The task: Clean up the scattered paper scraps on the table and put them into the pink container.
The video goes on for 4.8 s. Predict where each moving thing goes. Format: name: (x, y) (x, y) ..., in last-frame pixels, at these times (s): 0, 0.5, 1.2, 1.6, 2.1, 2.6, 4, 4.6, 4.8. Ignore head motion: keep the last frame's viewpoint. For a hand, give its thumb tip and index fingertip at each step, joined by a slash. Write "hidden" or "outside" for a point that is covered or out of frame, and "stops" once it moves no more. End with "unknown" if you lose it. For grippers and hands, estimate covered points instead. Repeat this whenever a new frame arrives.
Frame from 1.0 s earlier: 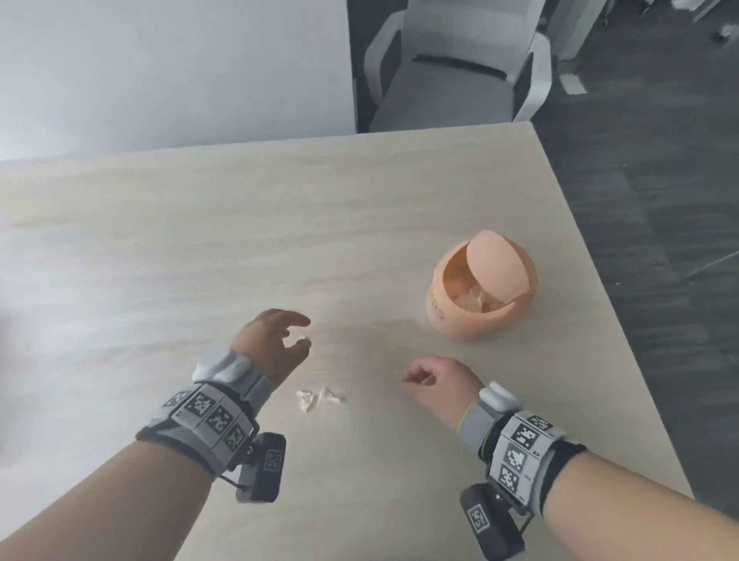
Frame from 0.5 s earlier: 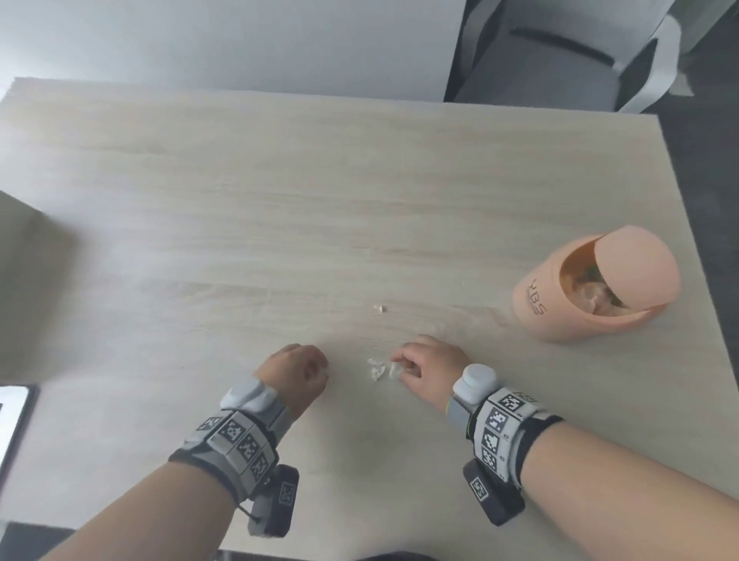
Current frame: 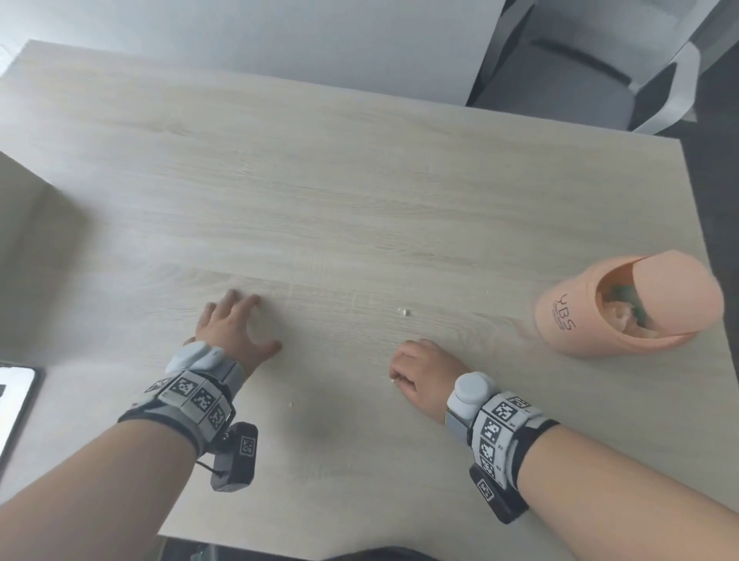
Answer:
twisted white paper scrap: (417, 352) (414, 329) hidden hidden hidden hidden hidden hidden hidden
white paper wad: hidden hidden hidden hidden hidden (420, 470) (470, 478) hidden hidden
left hand: (279, 344)/(257, 298) (281, 342)/(264, 295) (282, 343)/(265, 297) (279, 345)/(263, 296) (278, 348)/(268, 311) (299, 425)/(291, 386) (304, 427)/(292, 375) (300, 413)/(294, 385) (348, 395)/(352, 392)
right hand: (398, 379)/(396, 383) (406, 308)/(408, 310) (293, 395)/(292, 397) (312, 382)/(314, 385) (343, 466)/(349, 467) (491, 436)/(494, 447) (475, 481)/(472, 475) (496, 447)/(501, 456) (499, 425)/(501, 440)

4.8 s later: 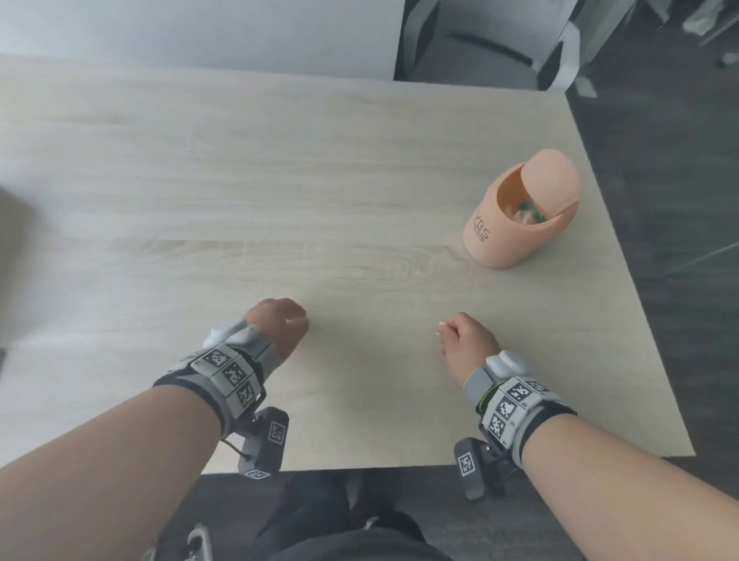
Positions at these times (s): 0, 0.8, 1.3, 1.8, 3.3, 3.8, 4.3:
pink swing-lid container: (520, 212) (520, 212) (520, 212) (520, 212) (520, 214) (505, 217) (485, 217)
left hand: (306, 317)/(310, 318) (372, 266)/(371, 270) (355, 267)/(355, 269) (415, 235)/(416, 238) (513, 222)/(517, 211) (515, 242)/(511, 243) (487, 220)/(471, 173)
right hand: (442, 327)/(445, 339) (385, 265)/(378, 264) (425, 249)/(422, 223) (440, 255)/(423, 227) (573, 189)/(570, 175) (576, 183)/(564, 205) (548, 188)/(545, 178)

